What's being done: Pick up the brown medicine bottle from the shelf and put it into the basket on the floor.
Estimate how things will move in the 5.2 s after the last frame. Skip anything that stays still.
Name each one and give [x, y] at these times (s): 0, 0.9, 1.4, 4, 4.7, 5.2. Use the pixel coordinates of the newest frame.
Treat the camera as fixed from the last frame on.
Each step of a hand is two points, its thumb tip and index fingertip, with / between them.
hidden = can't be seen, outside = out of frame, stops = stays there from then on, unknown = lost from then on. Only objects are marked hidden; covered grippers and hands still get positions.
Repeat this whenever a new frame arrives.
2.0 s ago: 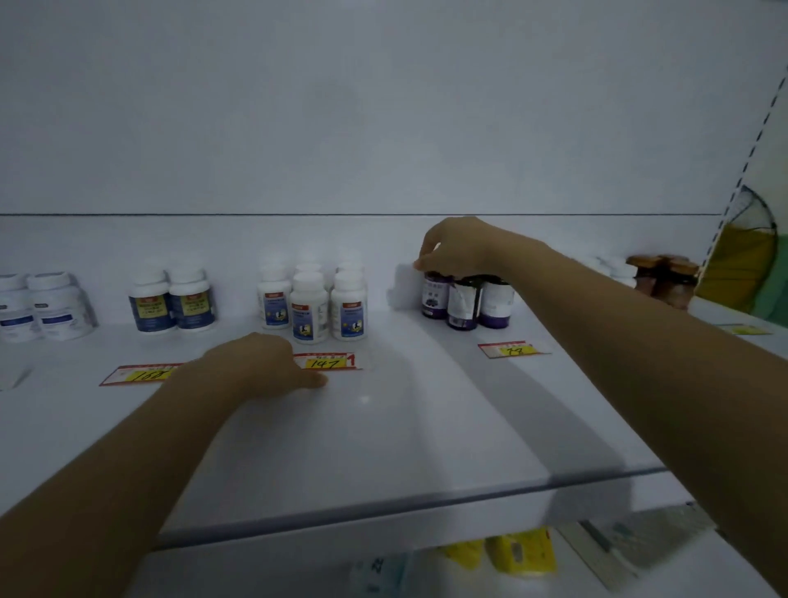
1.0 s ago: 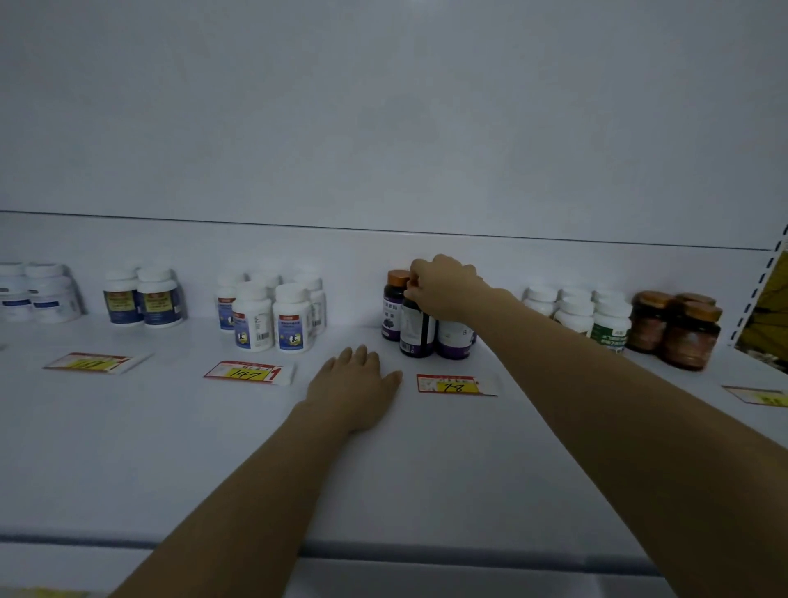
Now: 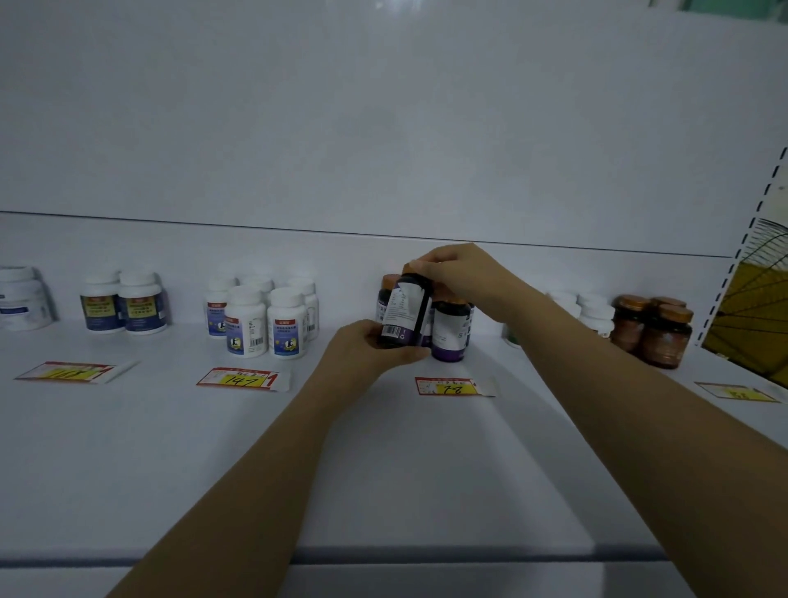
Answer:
purple medicine bottle with orange cap: [405, 307] [450, 298] [354, 303] outside outside outside
left hand: [426, 347]/[404, 324] [389, 352]/[376, 339] [318, 384]/[291, 364] outside outside unknown
right hand: [408, 264]/[407, 274] [438, 260]/[436, 252] [337, 262]/[330, 251] outside outside unknown

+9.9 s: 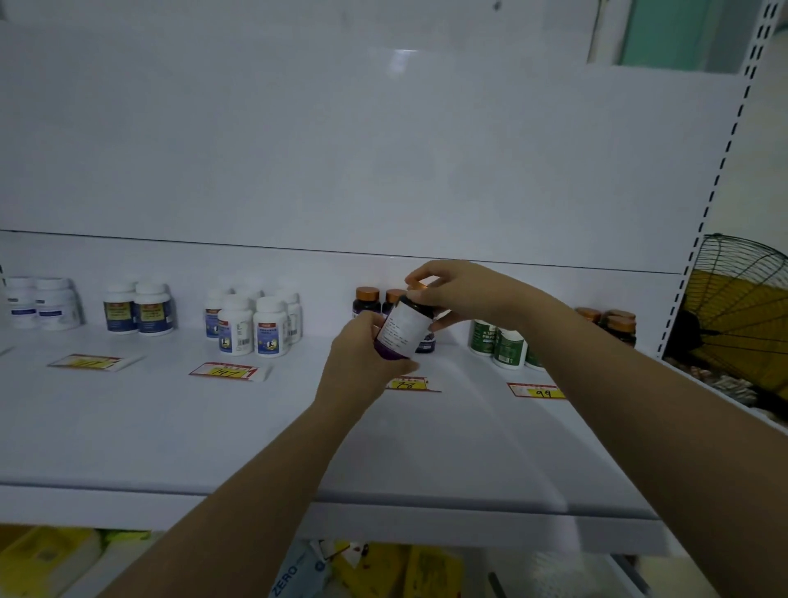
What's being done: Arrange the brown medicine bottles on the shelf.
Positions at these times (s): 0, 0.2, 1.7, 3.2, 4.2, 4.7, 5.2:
purple medicine bottle with orange cap: [404, 324] [419, 317] outside hidden hidden outside outside
left hand: [419, 357]/[391, 324] [412, 368]/[376, 334] unknown

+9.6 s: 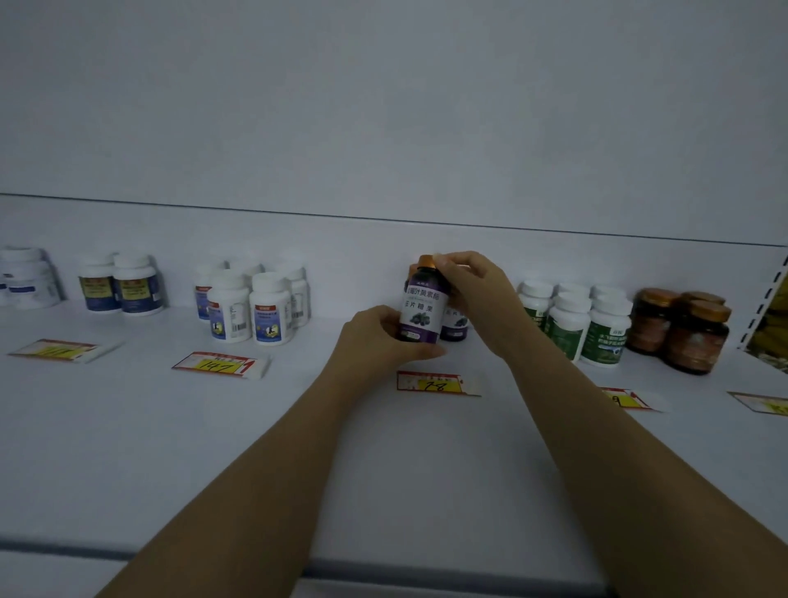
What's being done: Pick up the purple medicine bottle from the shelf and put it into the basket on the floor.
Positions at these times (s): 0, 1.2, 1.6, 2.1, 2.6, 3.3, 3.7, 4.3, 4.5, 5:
purple medicine bottle with orange cap: [424, 302] [425, 294] [424, 296] [434, 299] [422, 282] [438, 268] [434, 304] [424, 291] [409, 297] [376, 279]
left hand: [446, 347]/[421, 322] [441, 334]/[406, 303] [447, 340]/[415, 304] [448, 351]/[432, 318] [422, 334]/[416, 291] [441, 311]/[436, 296] [435, 304]/[436, 323] [436, 343]/[421, 302] [417, 344]/[405, 307] [380, 346]/[354, 323]
right hand: [433, 256]/[433, 262] [432, 252]/[430, 243] [440, 251]/[428, 243] [448, 258]/[438, 249] [429, 263]/[429, 224] [437, 236]/[429, 242] [435, 260]/[422, 282] [432, 248]/[429, 237] [399, 254]/[406, 240] [366, 253]/[373, 240]

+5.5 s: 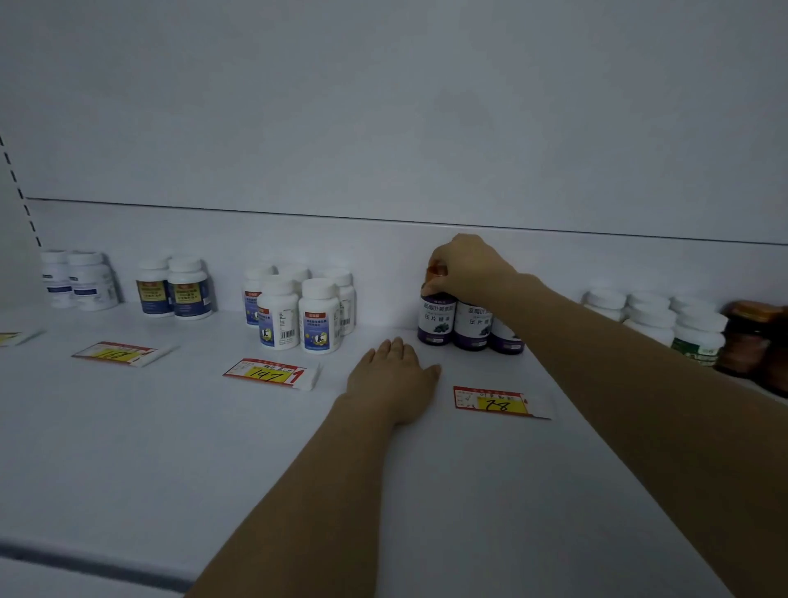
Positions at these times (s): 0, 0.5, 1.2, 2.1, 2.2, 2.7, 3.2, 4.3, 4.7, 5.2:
purple medicine bottle with orange cap: [437, 309] [449, 297] stops
purple medicine bottle with orange cap: [472, 317] [474, 313] [494, 308] [500, 298] [502, 297] [511, 300] [505, 286] [508, 291] [466, 296] [513, 329]
left hand: [435, 362]/[407, 335] [438, 361]/[407, 336] [515, 367]/[506, 336] [518, 360]/[505, 324] [517, 359]/[504, 323] [518, 357]/[508, 321] [518, 345]/[497, 300] [511, 344]/[494, 294] [460, 301]/[454, 261] [517, 311]/[515, 335]
right hand: [421, 285]/[434, 265] [469, 278]/[470, 270] [499, 247]/[493, 256] [520, 254]/[511, 251] [525, 256]/[509, 248] [526, 262]/[516, 241] [530, 254]/[510, 242] [502, 269]/[499, 239] [459, 322]/[464, 261] [506, 283]/[497, 309]

